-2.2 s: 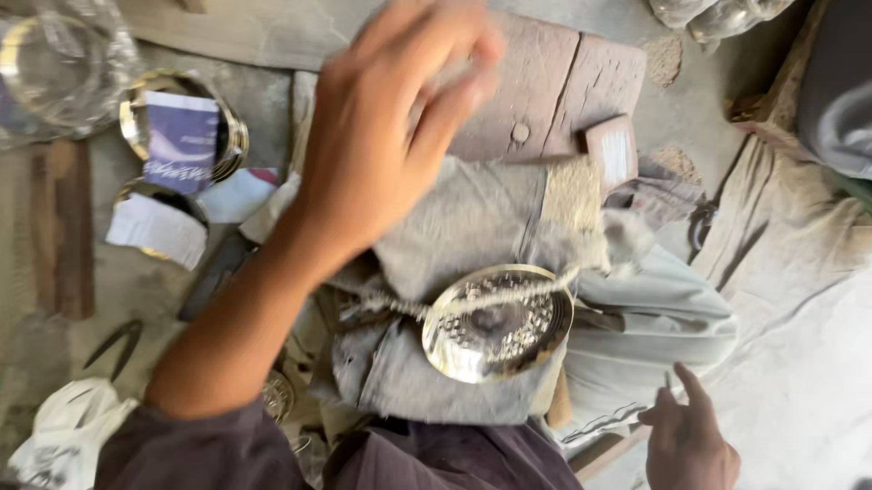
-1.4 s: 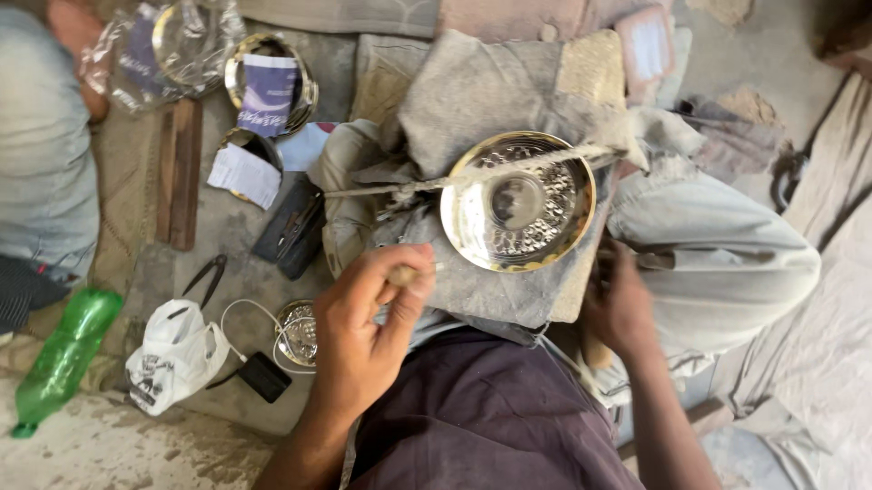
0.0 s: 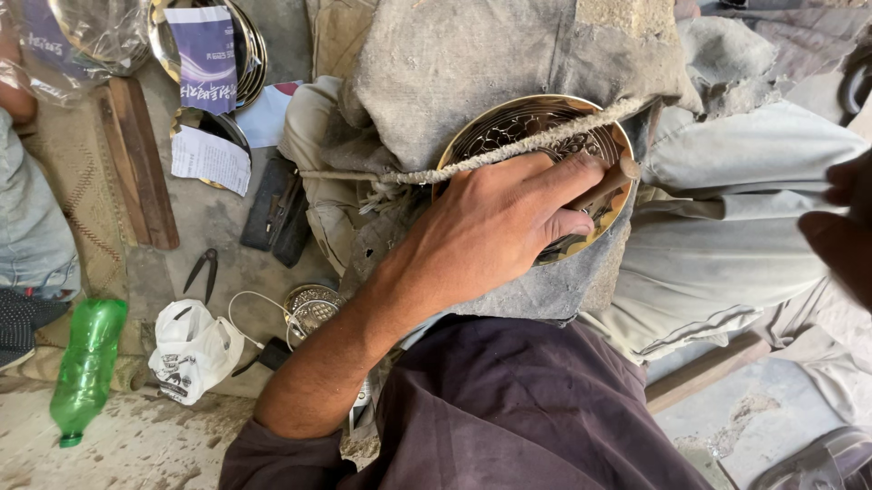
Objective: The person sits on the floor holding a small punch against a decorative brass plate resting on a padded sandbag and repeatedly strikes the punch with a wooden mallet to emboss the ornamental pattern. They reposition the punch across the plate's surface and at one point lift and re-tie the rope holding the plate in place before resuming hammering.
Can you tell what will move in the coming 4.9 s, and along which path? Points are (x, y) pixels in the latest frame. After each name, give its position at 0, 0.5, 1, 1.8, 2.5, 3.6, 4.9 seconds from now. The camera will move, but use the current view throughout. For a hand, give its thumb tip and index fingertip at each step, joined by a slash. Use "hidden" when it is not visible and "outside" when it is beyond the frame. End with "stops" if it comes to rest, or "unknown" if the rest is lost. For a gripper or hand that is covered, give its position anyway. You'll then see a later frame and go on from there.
small metal punch: (610, 182) (608, 181) (613, 182) (629, 183) (614, 171) (616, 176) (606, 175)
wooden mallet stick: (862, 165) (842, 164) (823, 164) outside (842, 127) outside outside
left hand: (592, 235)/(602, 175) (586, 232)/(598, 173) (595, 229)/(603, 172) (602, 231)/(616, 173) (608, 213)/(606, 160) (598, 223)/(601, 170) (595, 219)/(597, 169)
right hand: (759, 224)/(806, 181) (767, 231)/(809, 189) (775, 230)/(812, 187) (801, 249)/(832, 205) (836, 238)/(867, 191) (811, 212)/(834, 164) (808, 216)/(861, 154)

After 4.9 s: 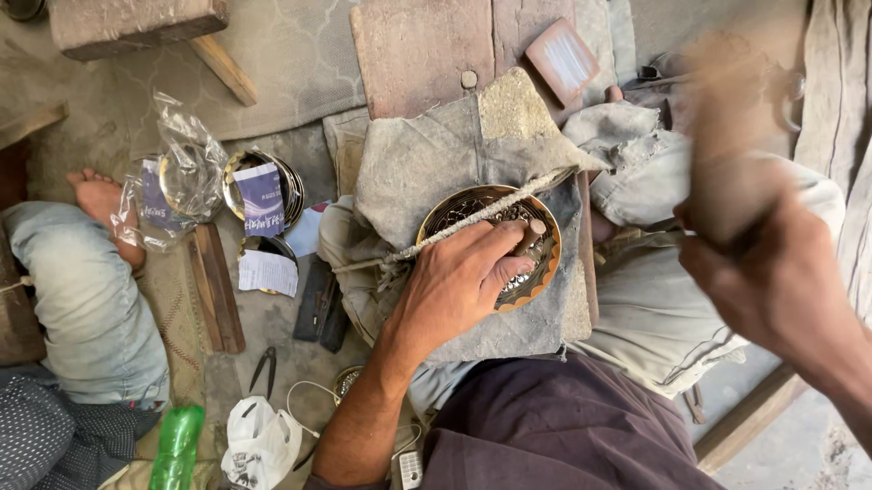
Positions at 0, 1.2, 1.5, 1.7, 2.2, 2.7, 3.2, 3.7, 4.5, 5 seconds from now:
small metal punch: (530, 235) (523, 230) (523, 230) (525, 229) (529, 228) (533, 230) (510, 235) (524, 230) (451, 260) (462, 258)
wooden mallet stick: (732, 157) (641, 190) (746, 128) (732, 145) (668, 187) (672, 206) (643, 190) (697, 164) (669, 120) (546, 187)
left hand: (531, 267)/(523, 233) (531, 258)/(518, 228) (530, 259)/(520, 223) (531, 257)/(520, 222) (532, 257)/(522, 221) (534, 259)/(525, 226) (524, 259)/(506, 228) (528, 262)/(517, 223) (479, 264)/(457, 261) (485, 265)/(460, 254)
right hand: (696, 234)/(709, 185) (717, 215)/(711, 167) (708, 221)/(720, 171) (714, 225)/(714, 170) (720, 233)/(744, 177) (738, 249)/(741, 196) (725, 211)/(714, 162) (687, 218)/(677, 169) (702, 219)/(695, 163) (634, 151)/(583, 116)

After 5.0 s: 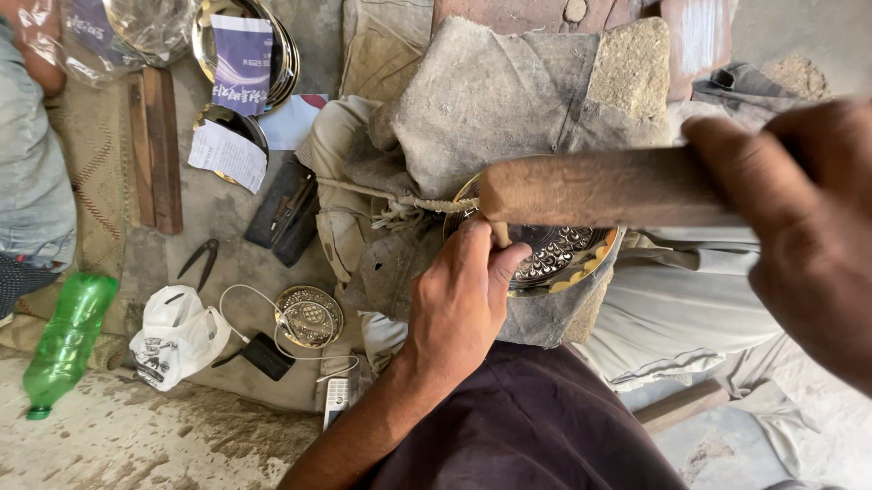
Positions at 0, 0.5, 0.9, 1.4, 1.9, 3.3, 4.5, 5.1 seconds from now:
wooden mallet stick: (634, 188) (690, 123) (629, 178) (641, 178) (672, 143) (718, 203) (642, 197) (653, 183)
left hand: (524, 251)/(500, 229) (522, 246)/(498, 223) (523, 248)/(496, 230) (525, 247)/(498, 235) (524, 245)/(499, 227) (526, 246)/(509, 210) (528, 241)/(505, 218) (530, 240)/(509, 217)
right hand: (762, 186)/(728, 122) (772, 167)/(721, 110) (730, 161)/(702, 97) (745, 166)/(731, 90) (766, 170)/(701, 102) (798, 245)/(798, 164) (772, 208)/(724, 143) (786, 211)/(743, 151)

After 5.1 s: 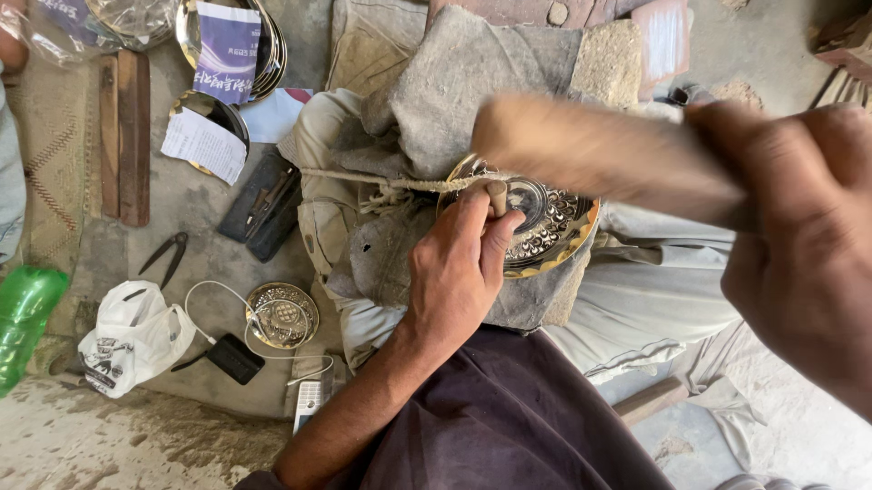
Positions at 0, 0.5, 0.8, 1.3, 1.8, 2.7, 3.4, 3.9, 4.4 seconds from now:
small metal punch: (497, 199) (497, 208) (484, 201) (493, 201) (497, 206) (503, 203) (497, 191) (452, 192) (530, 200)
wooden mallet stick: (634, 161) (629, 189) (637, 144) (655, 122) (619, 170) (617, 164) (717, 90) (672, 206) (685, 172)
left hand: (520, 217)/(500, 197) (520, 216)/(500, 198) (513, 218)/(498, 200) (517, 220)/(497, 204) (519, 220)/(498, 202) (521, 223)/(501, 186) (516, 214)/(497, 185) (487, 212)/(466, 200) (529, 240)/(526, 192)
right hand: (748, 183)/(711, 128) (734, 204)/(690, 139) (756, 175)/(710, 92) (744, 194)/(692, 122) (747, 193)/(676, 114) (714, 201)/(670, 143) (721, 191)/(743, 72) (756, 238)/(760, 171) (750, 208)/(755, 165)

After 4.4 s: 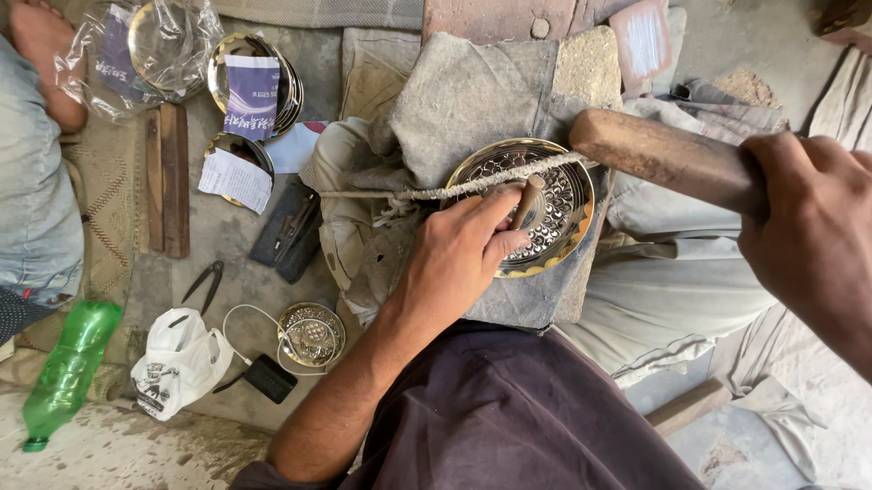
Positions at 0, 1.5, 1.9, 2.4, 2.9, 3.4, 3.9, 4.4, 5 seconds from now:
small metal punch: (527, 200) (533, 207) (536, 205) (523, 198) (548, 204) (552, 210) (555, 216) (563, 219) (559, 207)
wooden mallet stick: (681, 161) (682, 176) (651, 203) (684, 160) (745, 153) (714, 190) (658, 223) (659, 241) (689, 187)
left hand: (530, 238)/(522, 192) (528, 241)/(527, 202) (525, 242)/(526, 203) (526, 236)/(518, 195) (527, 237)/(537, 195) (528, 237)/(549, 197) (525, 241)/(541, 208) (517, 232)/(548, 207) (531, 236)/(547, 197)
right hand: (752, 189)/(749, 146) (704, 231)/(727, 186) (715, 236)/(714, 210) (715, 210)/(728, 180) (698, 242)/(723, 208) (692, 243)/(714, 208) (695, 257)/(716, 218) (682, 265)/(720, 235) (720, 240)/(729, 206)

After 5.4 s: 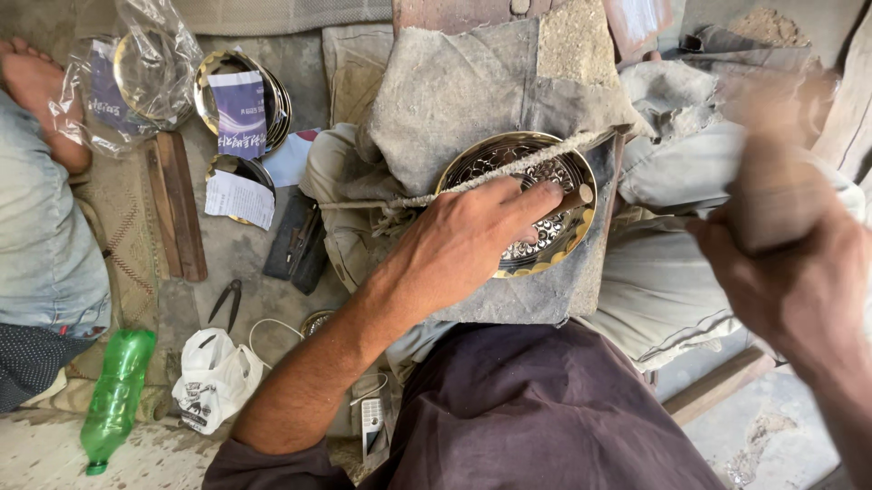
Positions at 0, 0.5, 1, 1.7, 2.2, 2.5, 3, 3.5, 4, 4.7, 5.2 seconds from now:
small metal punch: (572, 200) (576, 205) (582, 206) (483, 180) (413, 163) (418, 186) (557, 176) (557, 185) (528, 196) stops
wooden mallet stick: (777, 177) (694, 220) (719, 242) (726, 314) (651, 132) (674, 141) (808, 113) (696, 163) (695, 113) (712, 98) (762, 18)
left hand: (523, 229)/(550, 189) (527, 232)/(558, 196) (531, 226)/(572, 196) (486, 225)/(476, 186) (425, 196)/(401, 168) (449, 218)/(425, 199) (563, 209)/(552, 158) (557, 213)/(549, 169) (553, 214)/(529, 209) stops
right hand: (712, 224)/(740, 196) (690, 259)/(729, 234) (662, 284)/(716, 250) (655, 325)/(696, 312) (579, 171)/(634, 110) (610, 174)/(648, 137) (753, 223)/(827, 131) (799, 194)/(772, 134) (776, 147)/(765, 56) (775, 106)/(725, 78) (788, 96)/(735, 52)

